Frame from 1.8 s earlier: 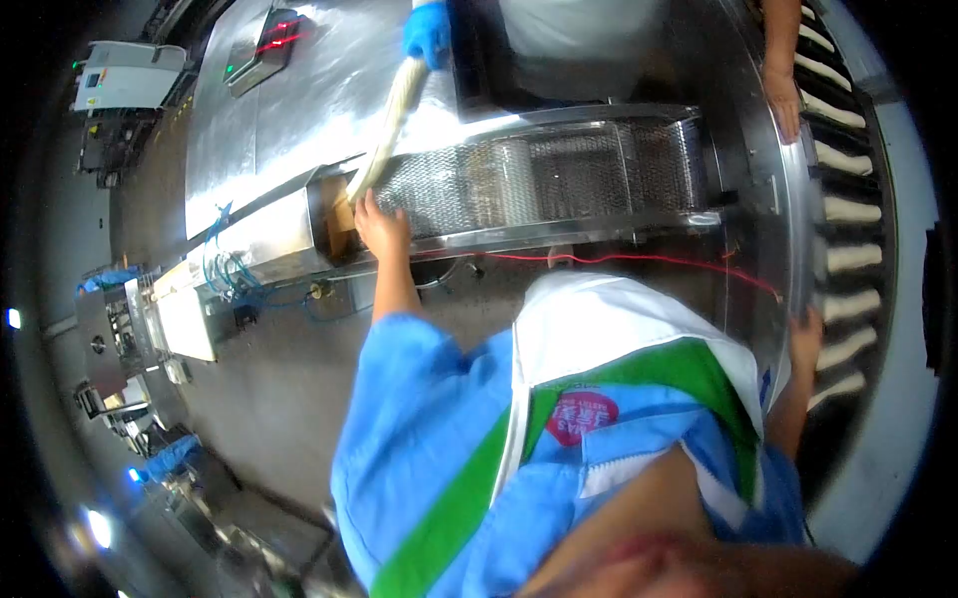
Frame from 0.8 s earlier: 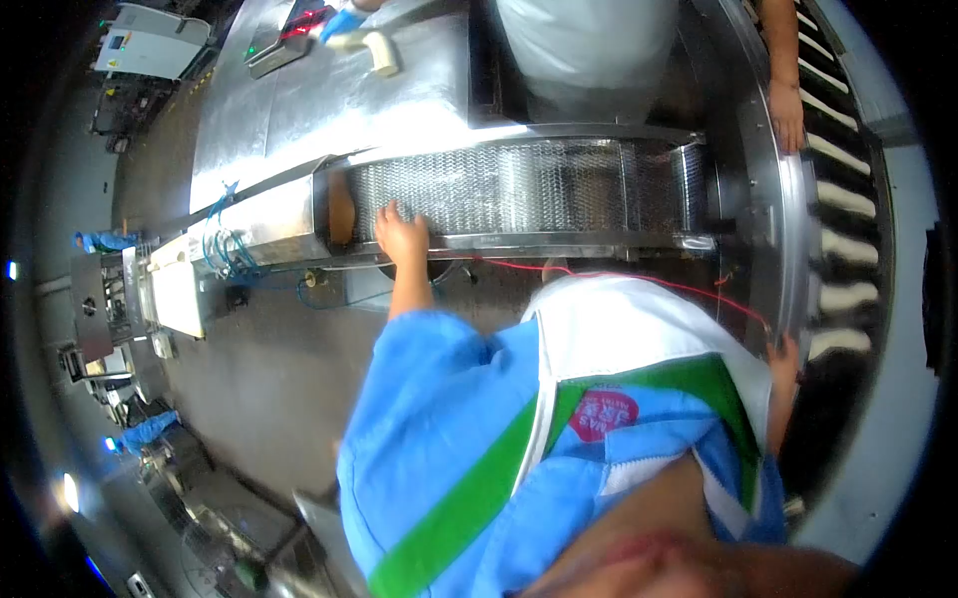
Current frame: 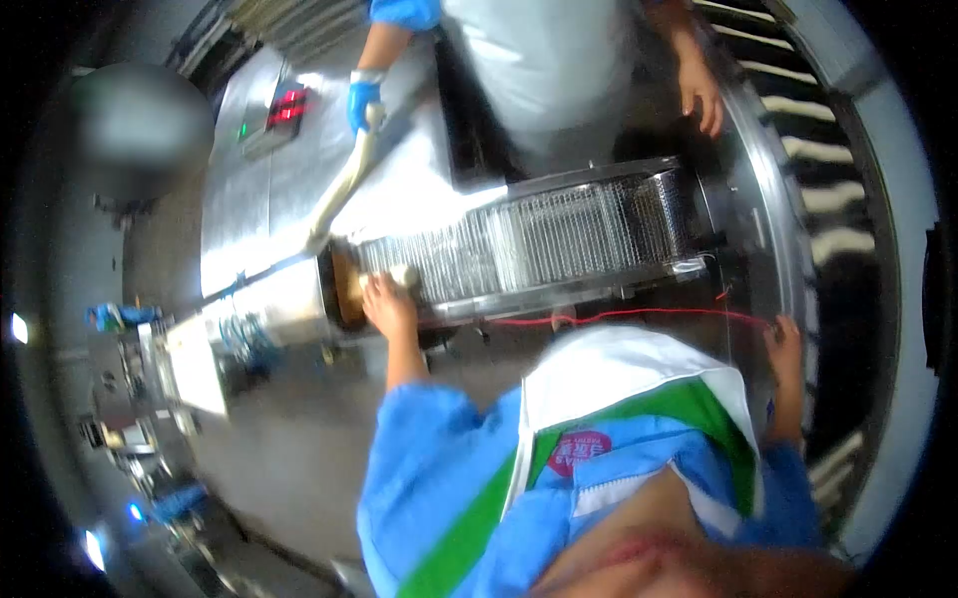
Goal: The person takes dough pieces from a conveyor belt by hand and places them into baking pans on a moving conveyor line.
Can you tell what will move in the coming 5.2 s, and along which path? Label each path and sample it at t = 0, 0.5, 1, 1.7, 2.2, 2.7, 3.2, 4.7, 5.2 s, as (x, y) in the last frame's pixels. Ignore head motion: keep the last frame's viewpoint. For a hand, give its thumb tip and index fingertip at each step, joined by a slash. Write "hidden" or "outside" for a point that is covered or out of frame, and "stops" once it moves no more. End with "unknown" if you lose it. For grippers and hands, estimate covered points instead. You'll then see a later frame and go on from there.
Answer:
long pale dough log: (395, 280) (437, 268) (424, 199) (825, 236) (817, 184) (831, 182) stops
long pale dough log: hidden hidden hidden hidden hidden hidden hidden (365, 281) (390, 267)
left hand: (398, 287)/(382, 274) (447, 264)/(437, 260) (354, 168)/(322, 157) (786, 255)/(803, 222) (600, 269)/(590, 238) (553, 266)/(540, 240) (486, 325)/(473, 315) (373, 301)/(352, 286) (402, 272)/(379, 251)
right hand: (769, 334)/(780, 316) (744, 315)/(754, 294) (729, 280)/(723, 256) (867, 257)/(867, 237) (836, 192)/(832, 179) (794, 191)/(806, 190) (784, 204)/(804, 203) (804, 253)/(824, 261) (794, 253)/(819, 254)

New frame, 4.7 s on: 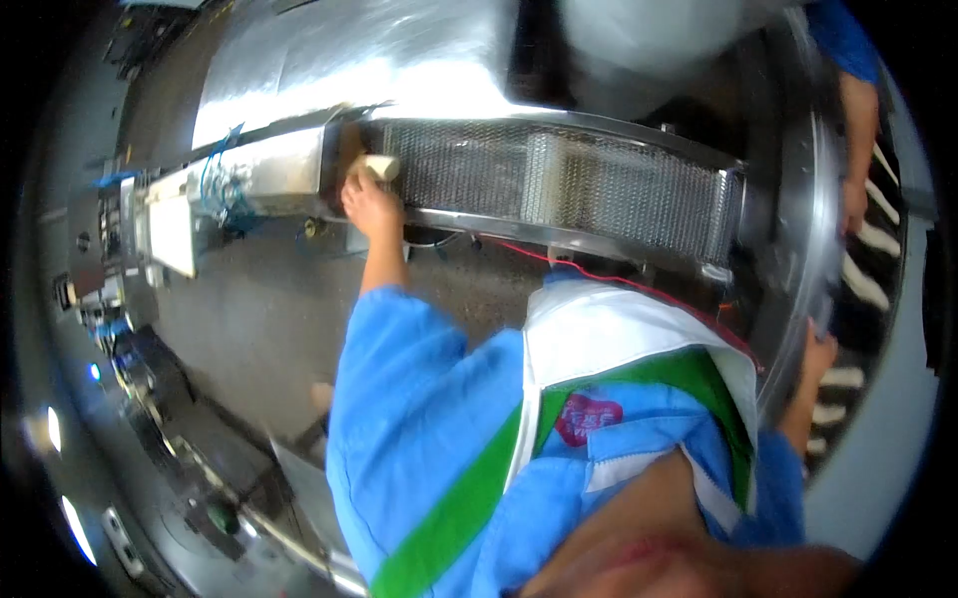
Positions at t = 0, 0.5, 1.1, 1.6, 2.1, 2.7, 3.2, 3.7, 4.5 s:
long pale dough log: (374, 167) (407, 160) (858, 253) (883, 352) (883, 292) (881, 291) hidden hidden hidden
left hand: (377, 191)/(358, 171) (420, 169)/(400, 139) unknown
right hand: (814, 320)/(826, 338) (808, 318)/(826, 331) (807, 326)/(825, 326) (826, 335)/(830, 331) (851, 275)/(855, 261) (852, 264)/(855, 250) (810, 354)/(821, 355) (795, 308)/(806, 299) (752, 308)/(760, 295)

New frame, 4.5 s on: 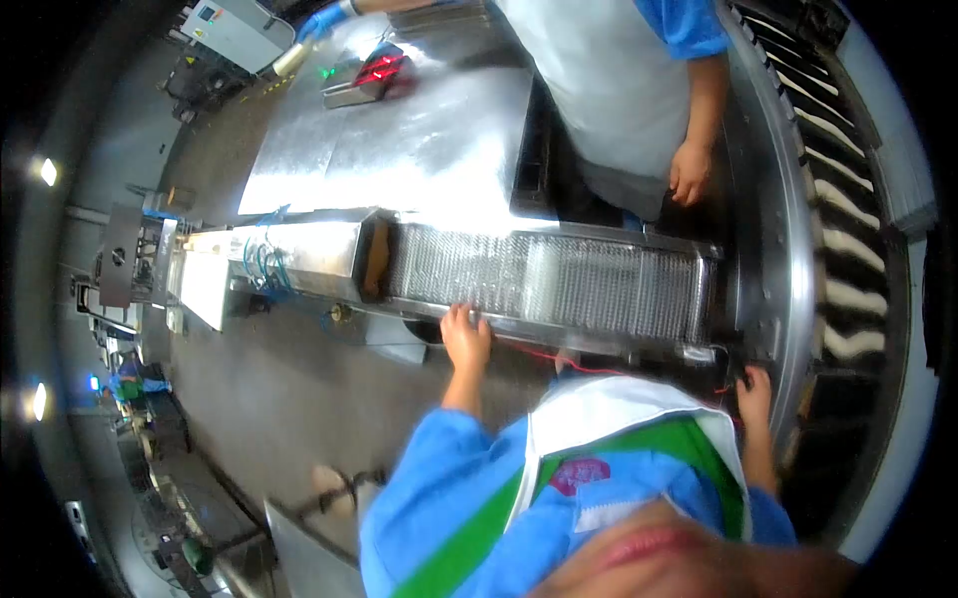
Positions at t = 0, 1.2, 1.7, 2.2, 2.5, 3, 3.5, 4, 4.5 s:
long pale dough log: hidden (446, 277) (446, 277) (446, 277) (447, 277) (474, 269) (502, 280) (401, 306) (464, 271)
long pale dough log: hidden hidden hidden hidden hidden (388, 258) (388, 258) (388, 258) (467, 230)
left hand: (481, 321)/(469, 304) (482, 318)/(466, 299) (474, 318)/(458, 299) (419, 303)/(403, 280) (417, 291)/(412, 266) (450, 284)/(453, 267) (484, 305)/(488, 291) (353, 344)/(354, 336) (386, 271)/(391, 256)
right hand: (741, 383)/(749, 369) (753, 396)/(763, 381) (749, 373)/(754, 358) (650, 330)/(648, 296) (551, 296)/(538, 262) (612, 310)/(602, 288) (658, 326)/(656, 308) (485, 309)/(478, 293) (516, 283)/(516, 266)

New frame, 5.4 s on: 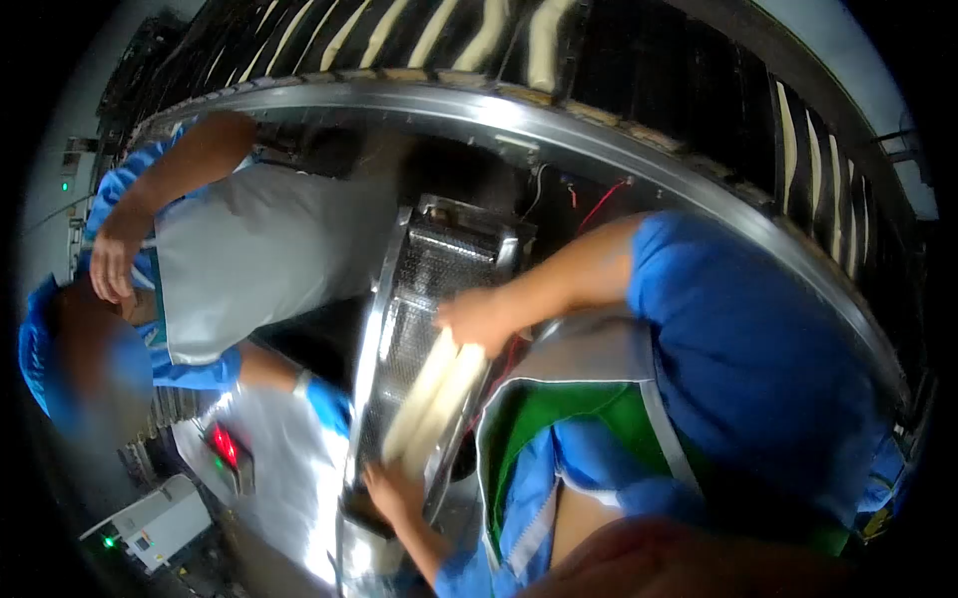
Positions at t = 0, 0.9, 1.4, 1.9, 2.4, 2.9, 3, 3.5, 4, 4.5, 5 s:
long pale dough log: (446, 401) (708, 34) (713, 49) (681, 337) stops
long pale dough log: (419, 392) (588, 35) stops
long pale dough log: hidden hidden hidden hidden hidden (411, 540) (410, 534) (382, 544) (449, 436) (433, 30) (410, 10)
left hand: (408, 470)/(395, 456) (659, 124)/(632, 82) (565, 351)/(533, 345) (570, 495)/(547, 503) (455, 521)/(432, 530) (414, 533)/(409, 533) (415, 528)/(402, 530) (387, 539)/(367, 542) (418, 553)/(352, 525) (405, 113)/(366, 123) (460, 438)/(443, 442)
right hand: (489, 349)/(472, 342) (648, 42)/(634, 34) (641, 88)/(619, 78) (633, 122)/(623, 115) (548, 335)/(528, 329) (581, 278)/(565, 259) (581, 258)/(566, 236) (574, 309)/(559, 287) (528, 282)/(508, 276) outside (391, 87)/(381, 72)

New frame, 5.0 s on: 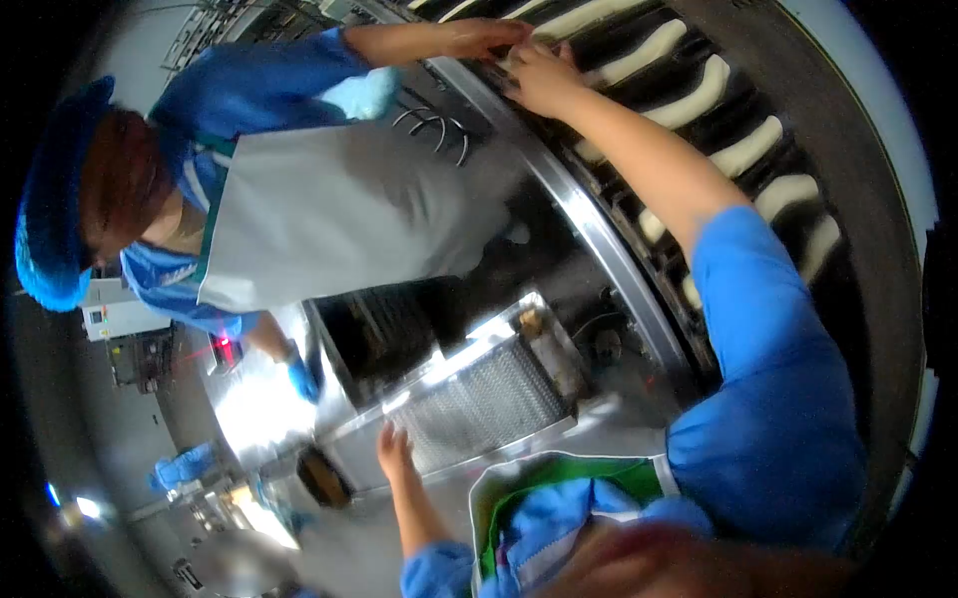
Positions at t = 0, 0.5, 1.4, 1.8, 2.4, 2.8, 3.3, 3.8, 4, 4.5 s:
long pale dough log: hidden hidden hidden hidden hidden (326, 451) (345, 435) (348, 442) (348, 446) (359, 436)
left hand: (402, 430)/(389, 422) (376, 446)/(355, 439) (341, 458)/(324, 445) (352, 467)/(334, 458) (350, 468)/(323, 464) (351, 465)/(326, 459) (344, 438)/(334, 429) (358, 433)/(362, 429) (376, 439)/(366, 425) (358, 463)/(339, 452)
right hand: (510, 96)/(509, 72) (491, 300)/(476, 281) (496, 385)/(482, 369) (527, 368)/(516, 351) (548, 372)/(542, 355) (554, 372)/(547, 354) (549, 376)/(540, 358) (556, 363)/(547, 343) (496, 373)/(483, 356) (402, 425)/(384, 412)

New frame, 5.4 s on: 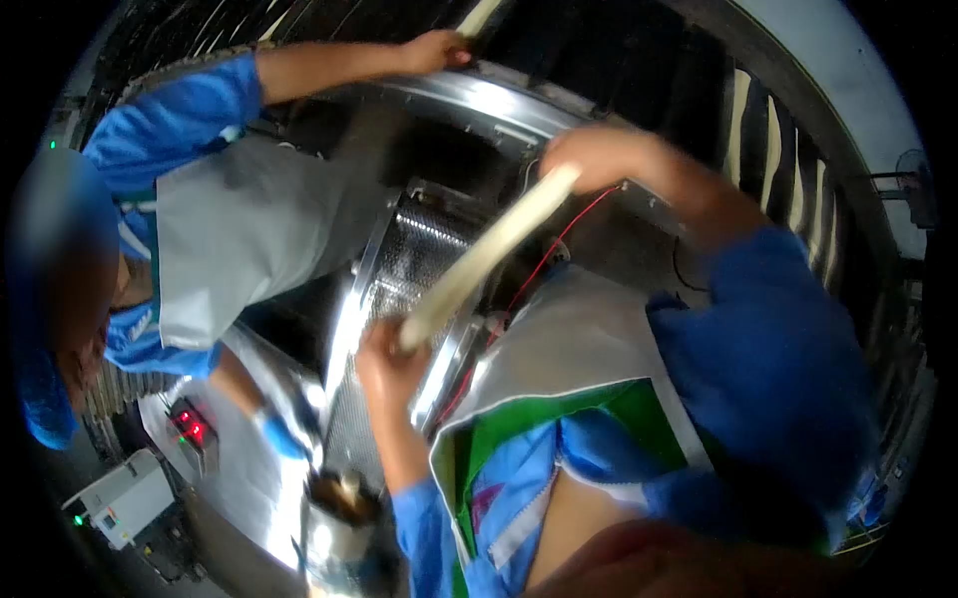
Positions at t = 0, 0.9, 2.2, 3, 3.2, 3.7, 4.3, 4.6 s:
long pale dough log: (491, 251) (646, 65) stops
long pale dough log: hidden hidden (341, 493) (350, 456) (316, 500) (470, 28) outside (607, 15)
left hand: (420, 338)/(405, 321) (440, 360)/(418, 360) (394, 459)/(380, 464) (363, 455)/(338, 453) (334, 454)/(312, 458) (294, 131)/(299, 94) (597, 36)/(594, 26) (573, 79)/(557, 83)
right hand: (572, 187)/(550, 178) (625, 104)/(630, 87) (658, 177)/(687, 147) (664, 189)/(684, 167) (672, 194)/(697, 174) (684, 204)/(698, 170) (699, 200)/(703, 168) (692, 190)/(696, 159)

